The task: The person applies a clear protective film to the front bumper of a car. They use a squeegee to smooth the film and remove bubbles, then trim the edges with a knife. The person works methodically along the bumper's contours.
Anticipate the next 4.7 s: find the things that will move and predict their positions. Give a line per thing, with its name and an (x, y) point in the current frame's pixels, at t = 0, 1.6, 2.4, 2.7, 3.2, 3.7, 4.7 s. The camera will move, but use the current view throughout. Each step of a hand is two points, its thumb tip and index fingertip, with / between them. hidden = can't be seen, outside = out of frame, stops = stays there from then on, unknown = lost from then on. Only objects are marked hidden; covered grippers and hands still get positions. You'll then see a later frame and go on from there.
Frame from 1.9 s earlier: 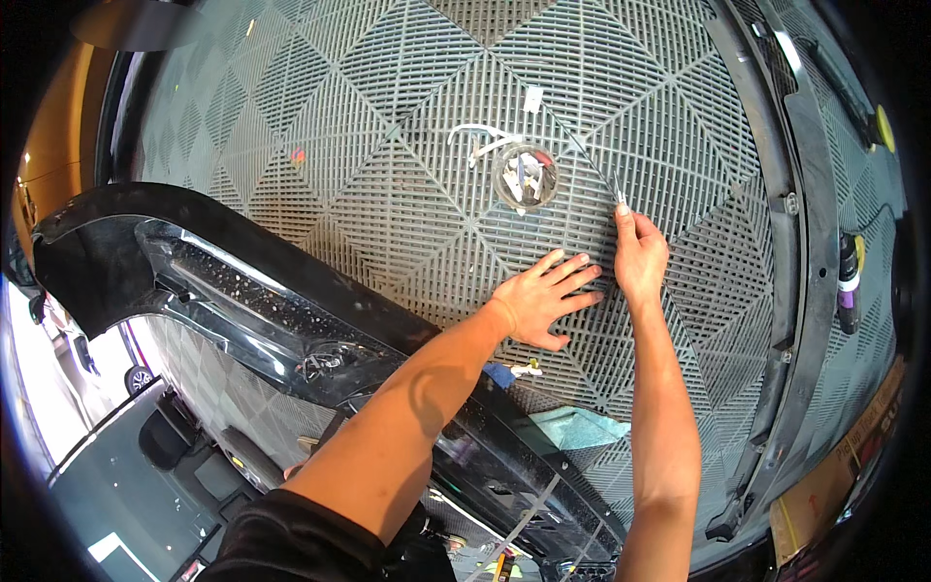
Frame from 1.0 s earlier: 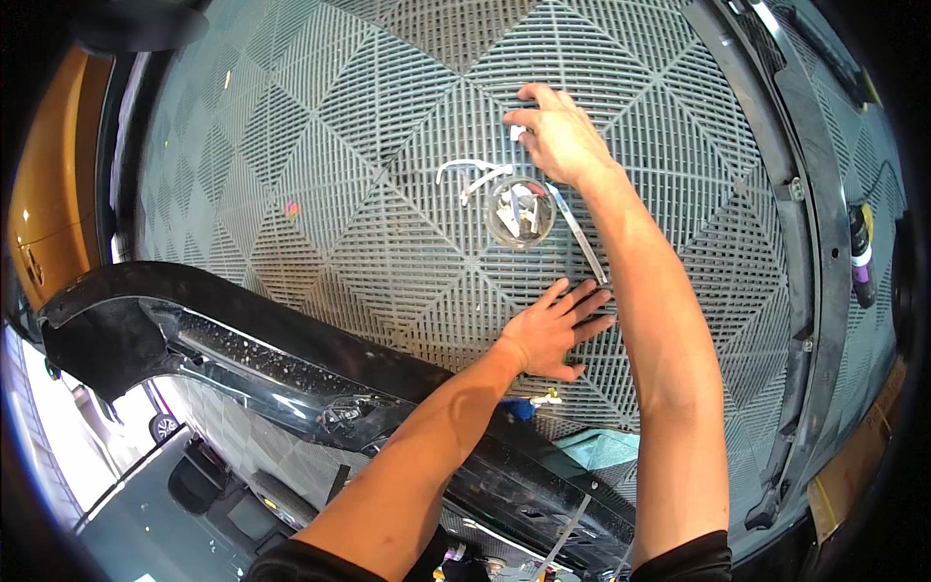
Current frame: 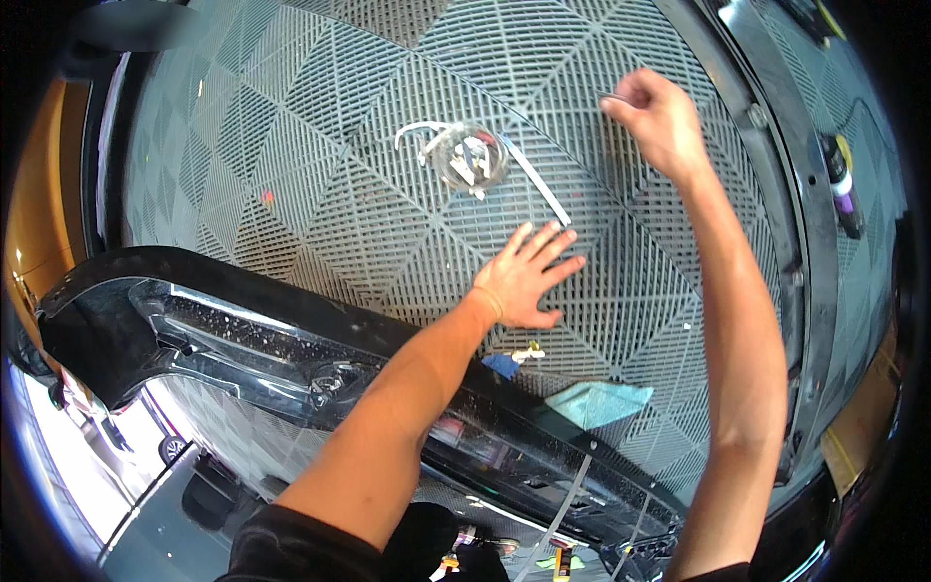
small razor blade: (608, 99) outside (591, 529) (591, 531) (591, 529) (592, 529) (590, 538)
left hand: (556, 315)/(580, 258) (520, 239)/(519, 199) (569, 542)/(584, 538) (563, 538)/(581, 532) (582, 534)/(593, 527) (583, 532)/(593, 526) (572, 535)/(579, 532)
right hand: (603, 104)/(620, 99) outside (594, 532)/(595, 529) (593, 532)/(596, 529) (592, 530)/(594, 526) (595, 529)/(597, 525) (593, 540)/(596, 536)

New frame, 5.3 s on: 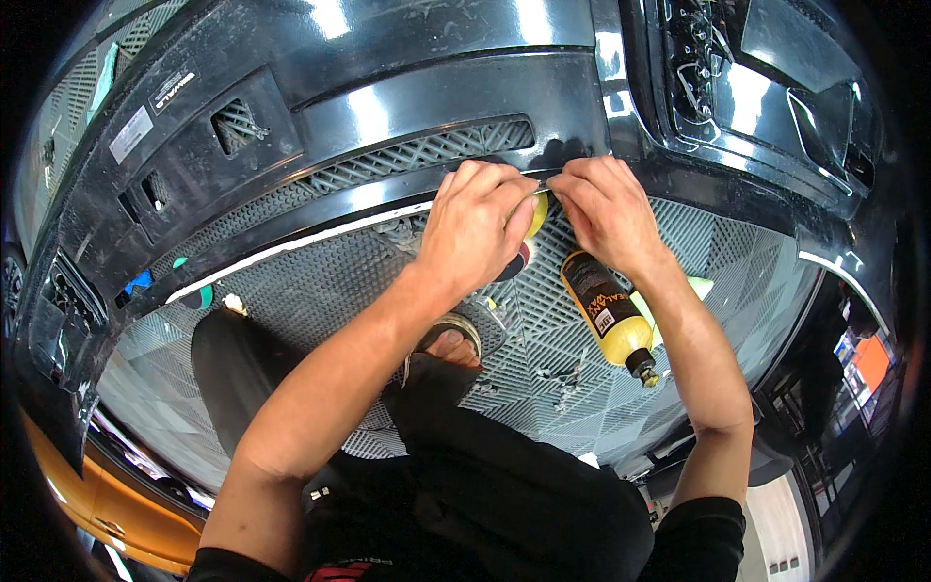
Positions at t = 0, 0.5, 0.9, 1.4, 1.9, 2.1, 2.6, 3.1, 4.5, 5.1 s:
small razor blade: (540, 191) (542, 199) (540, 201) (536, 201) (532, 203) (529, 202) (530, 203) (525, 204) (519, 202) (535, 202)
left hand: (528, 207)/(529, 188) (524, 210)/(528, 195) (520, 212)/(525, 199) (515, 212)/(522, 198) (513, 211)/(521, 199) (509, 211)/(517, 199) (510, 212)/(519, 197) (506, 217)/(515, 199) (496, 211)/(508, 196) (513, 218)/(525, 200)
right hand: (564, 201)/(555, 182) (564, 208)/(556, 190) (559, 211)/(554, 194) (554, 209)/(547, 192) (555, 215)/(545, 197) (551, 212)/(541, 194) (557, 215)/(542, 198) (552, 215)/(538, 196) (541, 210)/(531, 196) (559, 211)/(546, 196)

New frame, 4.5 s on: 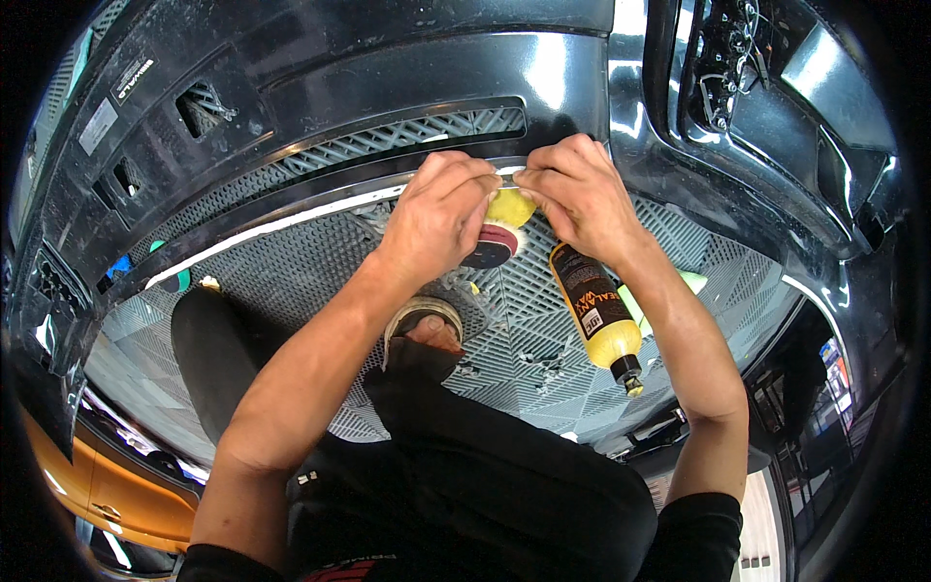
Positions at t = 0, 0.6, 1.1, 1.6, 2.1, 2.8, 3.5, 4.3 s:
small razor blade: (509, 186) (527, 188) (520, 187) (517, 187) (517, 186) (512, 186) (507, 186) (543, 155)
left hand: (484, 196)/(497, 182) (502, 204)/(516, 186) (495, 200)/(510, 184) (492, 198)/(505, 183) (490, 197)/(503, 183) (485, 198)/(497, 184) (481, 197)/(491, 180) (510, 193)/(518, 169)
right hand: (533, 197)/(523, 182) (553, 199)/(539, 182) (547, 197)/(534, 182) (542, 197)/(532, 182) (539, 195)/(528, 181) (535, 195)/(525, 183) (530, 194)/(521, 181) (557, 161)/(554, 153)

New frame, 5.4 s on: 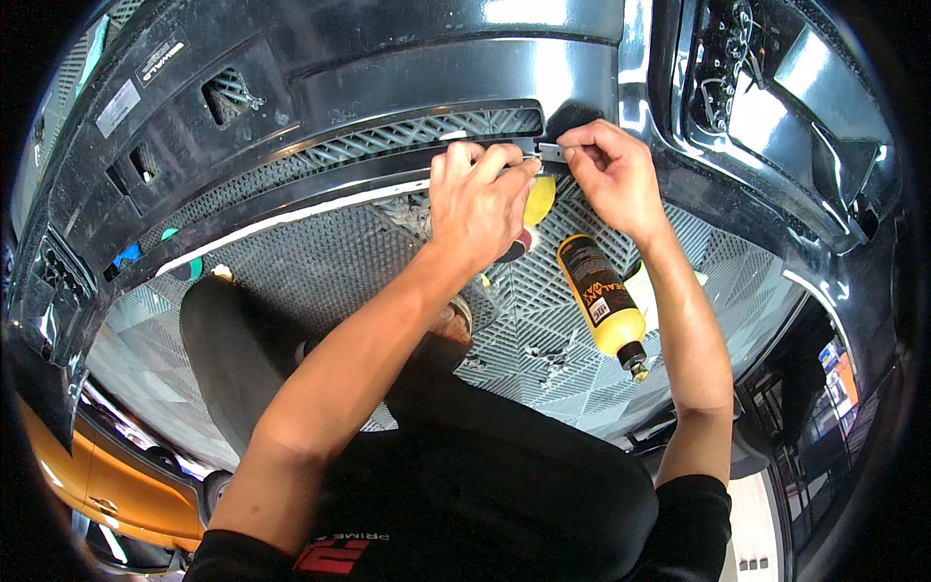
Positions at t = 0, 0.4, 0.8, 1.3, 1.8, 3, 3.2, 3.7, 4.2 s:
small razor blade: (551, 153) (553, 146) (562, 136) (566, 131) stops
right hand: (570, 152)/(565, 142) (567, 147)/(563, 134) (574, 137)/(568, 125) (577, 135)/(572, 123) (579, 132)/(573, 121) (581, 135)/(577, 121) (581, 134)/(577, 121) stops

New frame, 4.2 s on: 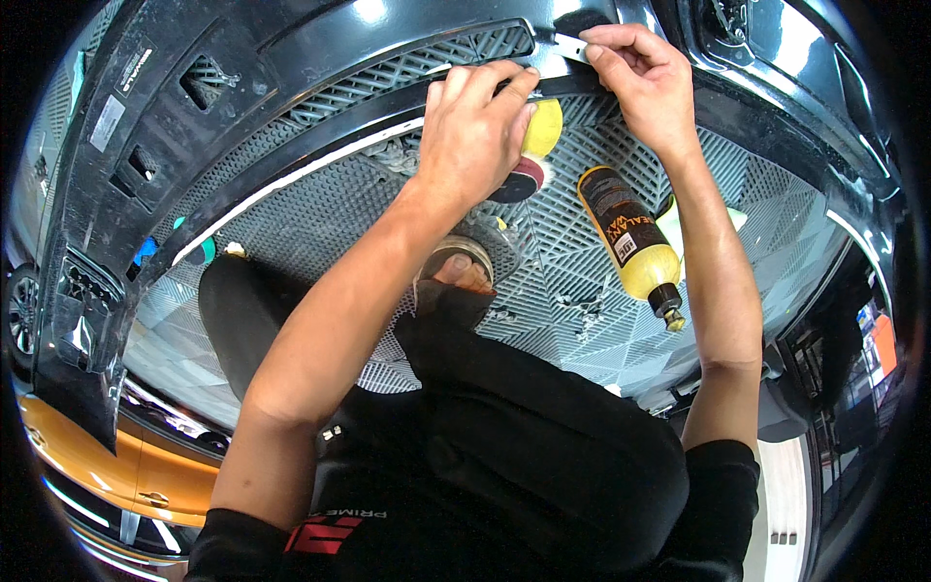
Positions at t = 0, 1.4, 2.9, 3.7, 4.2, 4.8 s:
small razor blade: (572, 48) (573, 45) (574, 48) (578, 53) (583, 60) (318, 147)
left hand: (529, 109)/(536, 88) (534, 108)/(540, 89) (476, 88)/(471, 81) (153, 219)/(163, 230) (162, 233)/(158, 220) (183, 261)/(171, 271)
right hand: (591, 51)/(584, 38) (593, 48)/(590, 40) (590, 50)/(583, 37) (590, 51)/(574, 44) (589, 62)/(587, 60) (329, 150)/(326, 140)

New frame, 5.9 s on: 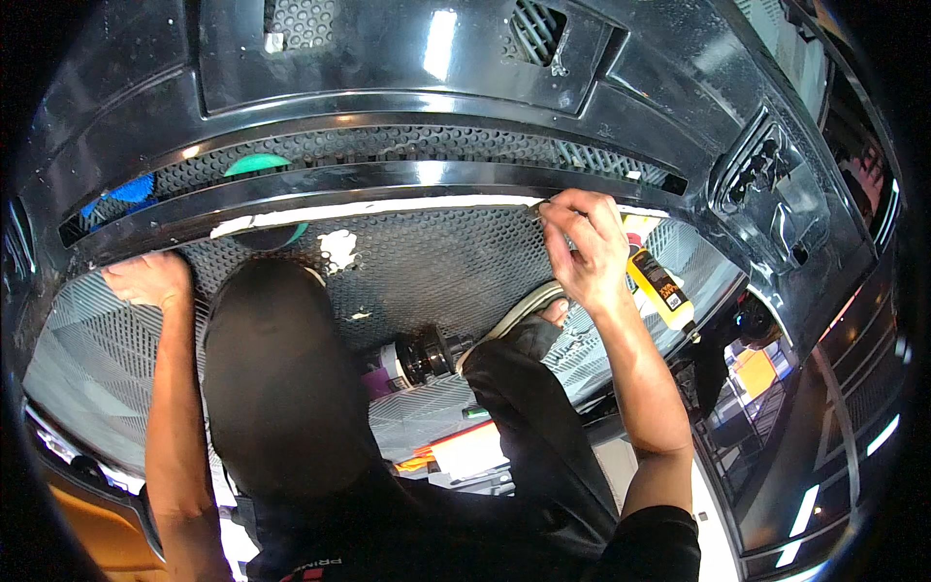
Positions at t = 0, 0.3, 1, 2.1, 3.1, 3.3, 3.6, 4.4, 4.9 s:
small razor blade: (540, 207) (536, 210) (528, 214) (523, 217) (520, 205) (519, 207) (521, 202) (577, 200) (549, 199)
left hand: (142, 228)/(103, 266) (128, 266)/(116, 260) (476, 181)/(493, 200) (489, 184)/(496, 209) (484, 182)/(502, 202) (487, 198)/(511, 206) (507, 202)/(509, 202) (516, 211)/(512, 213) (511, 194)/(505, 208)
right hand: (549, 224)/(545, 210) (553, 227)/(546, 212) (549, 227)/(540, 211) (537, 231)/(530, 211) (535, 209)/(530, 193) (538, 209)/(533, 196) (536, 204)/(532, 189) (580, 203)/(578, 196) (551, 203)/(554, 190)

